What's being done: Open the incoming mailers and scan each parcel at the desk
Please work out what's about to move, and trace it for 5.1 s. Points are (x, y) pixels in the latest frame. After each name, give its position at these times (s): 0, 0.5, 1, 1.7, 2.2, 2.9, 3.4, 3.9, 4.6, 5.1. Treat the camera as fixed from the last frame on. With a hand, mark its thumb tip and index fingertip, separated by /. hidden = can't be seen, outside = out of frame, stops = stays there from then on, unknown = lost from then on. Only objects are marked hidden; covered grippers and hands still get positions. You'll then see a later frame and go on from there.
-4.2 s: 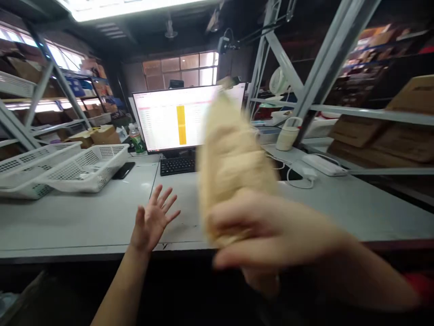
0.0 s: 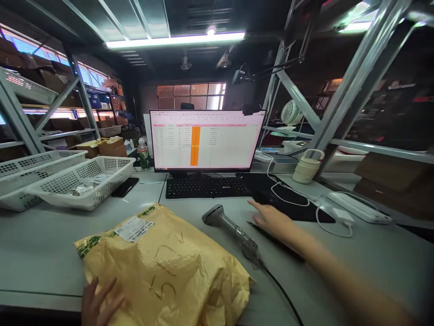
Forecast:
yellow padded mailer: (166, 270) (110, 200) (127, 265) (113, 285) (107, 258) (106, 241) (128, 225) (122, 314) outside outside
black utility knife: (278, 243) (283, 235) hidden outside outside outside hidden hidden (197, 241) (207, 243)
left hand: (114, 316)/(115, 301) (85, 212)/(84, 199) (88, 239)/(79, 226) (54, 275)/(77, 258) (62, 230)/(104, 220) (78, 294)/(83, 261) (9, 244)/(18, 230) (115, 184)/(119, 180) (150, 236)/(151, 235) (146, 223)/(144, 227)
right hand: (253, 215)/(247, 202) (268, 223)/(262, 216) (240, 232)/(232, 220) (177, 265)/(176, 245) (169, 302)/(166, 246) (109, 325)/(108, 314) (188, 215)/(192, 177) (167, 224)/(166, 190) (187, 227)/(185, 228) (185, 217)/(184, 195)

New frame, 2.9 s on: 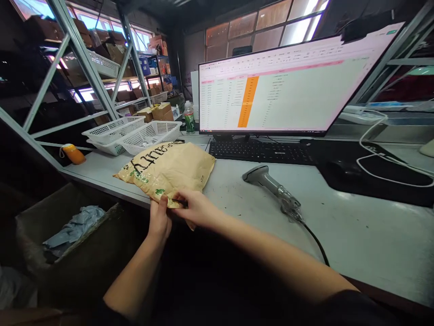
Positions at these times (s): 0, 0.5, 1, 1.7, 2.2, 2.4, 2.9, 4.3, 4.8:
yellow padded mailer: (171, 169) (188, 152) (185, 199) (209, 236) (208, 225) (210, 233) (211, 236) (195, 235) (199, 237)
black utility knife: (180, 201) (262, 144) (242, 151) (234, 173) (240, 161) (221, 172) (226, 162) (360, 231) (360, 231)
left hand: (161, 188)/(159, 178) (135, 151)/(134, 149) (179, 126)/(180, 127) (197, 179)/(198, 179) (196, 164)/(194, 168) (202, 166)/(198, 170) (191, 167)/(190, 173) (184, 169)/(182, 174) (202, 175)/(201, 172)
right hand: (175, 209)/(174, 205) (234, 149)/(242, 122) (215, 156)/(215, 136) (230, 175)/(228, 177) (229, 163)/(230, 146) (211, 176)/(213, 170) (222, 167)/(221, 158) (195, 192)/(203, 185) (200, 186)/(205, 183)

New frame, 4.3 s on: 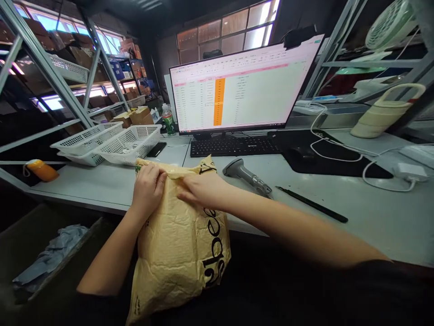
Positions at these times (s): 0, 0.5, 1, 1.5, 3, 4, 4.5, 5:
yellow padded mailer: (182, 237) (185, 238) (185, 235) (183, 220) (187, 172) hidden (12, 245) (33, 243)
white and yellow Sbeauty bag: hidden hidden hidden (178, 184) (247, 116) hidden hidden (196, 162)
left hand: (164, 173)/(164, 178) (182, 177)/(182, 173) (177, 162)/(176, 163) (156, 153)/(153, 154) (123, 161)/(153, 165) unknown
right hand: (178, 194)/(185, 186) (182, 188)/(187, 184) (178, 204)/(188, 203) (190, 215)/(203, 217) (221, 156)/(220, 150) unknown

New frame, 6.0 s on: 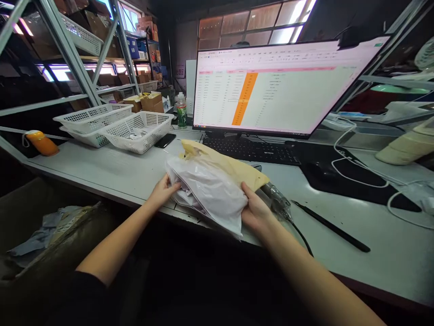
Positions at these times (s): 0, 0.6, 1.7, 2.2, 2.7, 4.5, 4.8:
white and yellow Sbeauty bag: (214, 181) (179, 166) (214, 161) (219, 159) (220, 214) (111, 151) (107, 153)
white and yellow Sbeauty bag: (210, 206) (201, 200) (201, 200) (201, 200) (201, 200) (192, 184) (193, 184)
left hand: (181, 183)/(179, 173) (148, 146)/(142, 140) (161, 140)/(164, 138) (144, 125)/(142, 118) (175, 155)/(177, 160) (101, 161)/(97, 154) (155, 188)/(147, 174)
right hand: (239, 182)/(231, 179) (211, 199)/(215, 181) (250, 156)/(250, 156) (294, 138)/(302, 136) (215, 165)/(209, 144) (212, 234)/(203, 213) (220, 220)/(217, 223)

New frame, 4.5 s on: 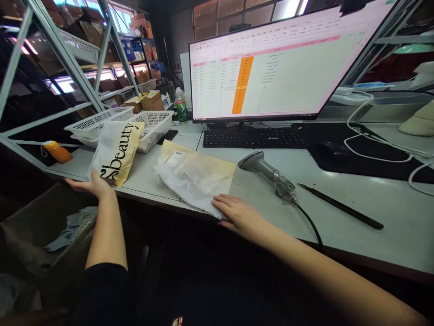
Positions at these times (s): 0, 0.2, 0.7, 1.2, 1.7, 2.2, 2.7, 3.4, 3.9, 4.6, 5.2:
gray barcode scanner: (266, 173) (266, 173) (266, 173) (266, 173) (266, 173) (266, 173) (266, 173) (263, 164) (238, 147) (245, 157) (238, 165)
white and yellow Sbeauty bag: (115, 152) (112, 153) (112, 153) (112, 153) (112, 153) (112, 153) (112, 153) (112, 153) (112, 153) (105, 163) (123, 153)
white and yellow Sbeauty bag: (195, 177) (195, 176) (200, 165) (203, 191) (227, 186) (273, 203) (213, 162) (198, 180) (195, 183) stops
left hand: (109, 163)/(105, 157) (160, 183)/(151, 170) (156, 163)/(151, 156) (112, 145)/(94, 133) (224, 174)/(226, 149) (206, 159)/(201, 164) (151, 116)/(152, 119) (176, 175)/(173, 165) (169, 171)/(163, 162) (120, 176)/(117, 166) (100, 169)/(104, 162)
right hand: (217, 222)/(207, 202) (223, 207)/(221, 210) (241, 162)/(241, 165) (308, 115)/(303, 129) (268, 149)/(262, 155) (408, 149)/(386, 157) (217, 233)/(214, 209) (247, 160)/(248, 154) (219, 145)/(219, 135) (224, 159)/(222, 143) (216, 166)/(216, 145)

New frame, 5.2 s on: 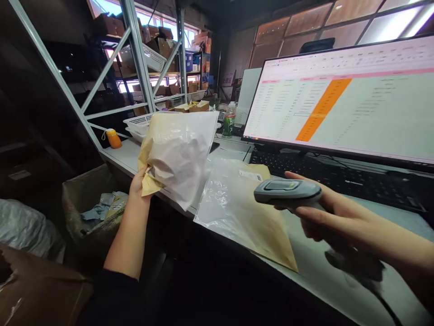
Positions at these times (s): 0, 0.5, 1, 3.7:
gray barcode scanner: (309, 206) (282, 211) (266, 216) (323, 233)
white and yellow Sbeauty bag: (178, 156) (197, 186) (218, 207) hidden
left hand: (149, 163)/(153, 158) (181, 190)/(190, 170) (190, 198)/(213, 184) unknown
right hand: (292, 203)/(285, 174) (279, 224)/(263, 163) (269, 238)/(253, 173) unknown

